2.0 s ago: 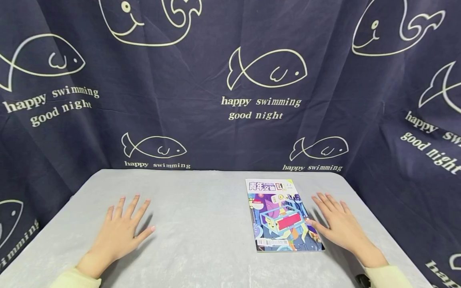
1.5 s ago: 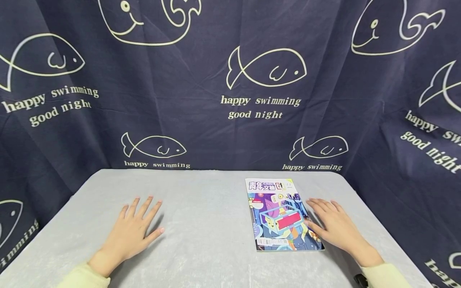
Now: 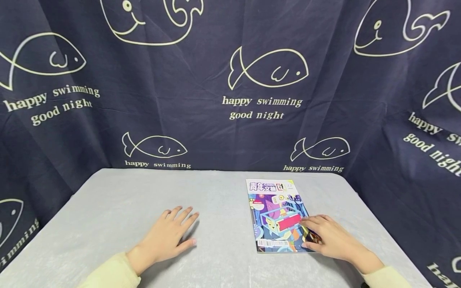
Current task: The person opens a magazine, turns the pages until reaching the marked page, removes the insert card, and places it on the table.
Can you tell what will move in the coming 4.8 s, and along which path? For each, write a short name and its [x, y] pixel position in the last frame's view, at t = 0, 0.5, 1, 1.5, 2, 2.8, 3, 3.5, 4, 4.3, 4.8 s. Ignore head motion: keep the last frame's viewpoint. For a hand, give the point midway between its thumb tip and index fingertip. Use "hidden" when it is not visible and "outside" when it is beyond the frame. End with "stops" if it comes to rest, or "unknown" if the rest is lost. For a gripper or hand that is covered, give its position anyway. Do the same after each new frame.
left hand: [201, 228] [215, 230] [226, 233] [238, 236] [249, 238] [263, 241] [265, 243] stops
right hand: [305, 235] [306, 241] [307, 242] [309, 244] [310, 245] [311, 245] [312, 244] [313, 244] [313, 245] [313, 245] [316, 241]

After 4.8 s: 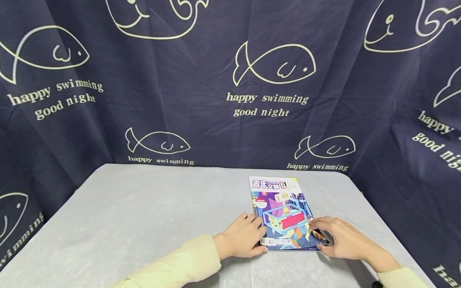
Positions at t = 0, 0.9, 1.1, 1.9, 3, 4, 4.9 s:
left hand: [269, 242] [269, 242] [269, 243] [275, 243] [272, 239] [271, 236] [273, 231]
right hand: [319, 240] [322, 232] [321, 228] [317, 222] [318, 213] [313, 228] [311, 235]

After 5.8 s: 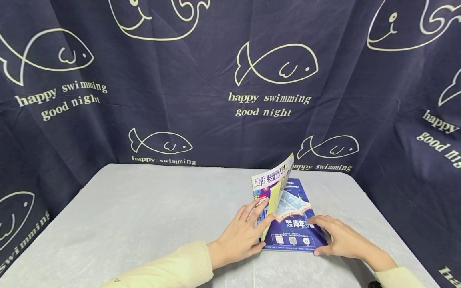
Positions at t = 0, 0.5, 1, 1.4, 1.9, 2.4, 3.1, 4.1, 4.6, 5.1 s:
colorful illustrated magazine: [285, 211] [284, 212] [283, 211] [277, 210] [268, 210] [261, 211] stops
left hand: [275, 231] [273, 231] [270, 233] [268, 235] [264, 234] [261, 236] [258, 238] [264, 237] stops
right hand: [314, 240] [315, 240] [315, 240] [316, 241] [317, 240] [321, 238] [324, 235] [324, 230] [324, 225] [322, 220]

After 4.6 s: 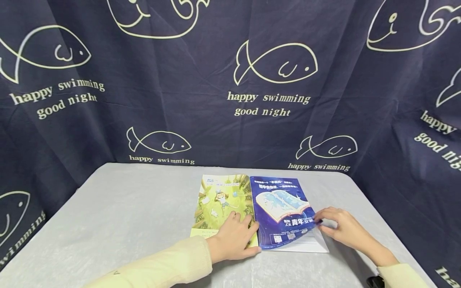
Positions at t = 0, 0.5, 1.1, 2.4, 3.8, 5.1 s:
left hand: [264, 237] [266, 237] [268, 239] [265, 235] [265, 224] [269, 230]
right hand: [322, 225] [321, 220] [319, 218] [321, 214] [312, 236] [313, 243]

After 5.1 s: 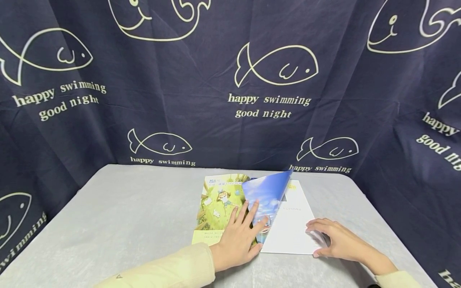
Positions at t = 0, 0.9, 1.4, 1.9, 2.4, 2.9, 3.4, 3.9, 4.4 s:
left hand: [270, 232] [268, 234] [267, 234] [269, 237] [267, 237] [265, 240] [264, 240] [265, 241] [268, 240]
right hand: [315, 245] [317, 247] [318, 247] [320, 242] [322, 239] [321, 238] [322, 236] [321, 230] [319, 227]

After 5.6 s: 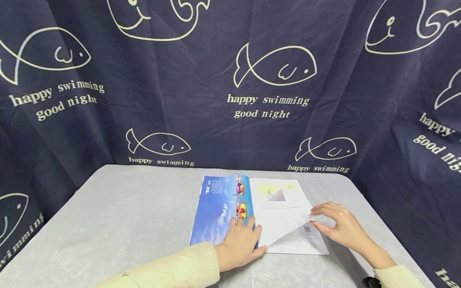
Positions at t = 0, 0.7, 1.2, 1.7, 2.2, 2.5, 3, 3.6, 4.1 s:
left hand: [267, 240] [266, 237] [266, 235] [266, 231] [267, 226] [269, 228] [270, 231] stops
right hand: [318, 220] [319, 214] [315, 223] [312, 233] [311, 237] [311, 239] [312, 242] stops

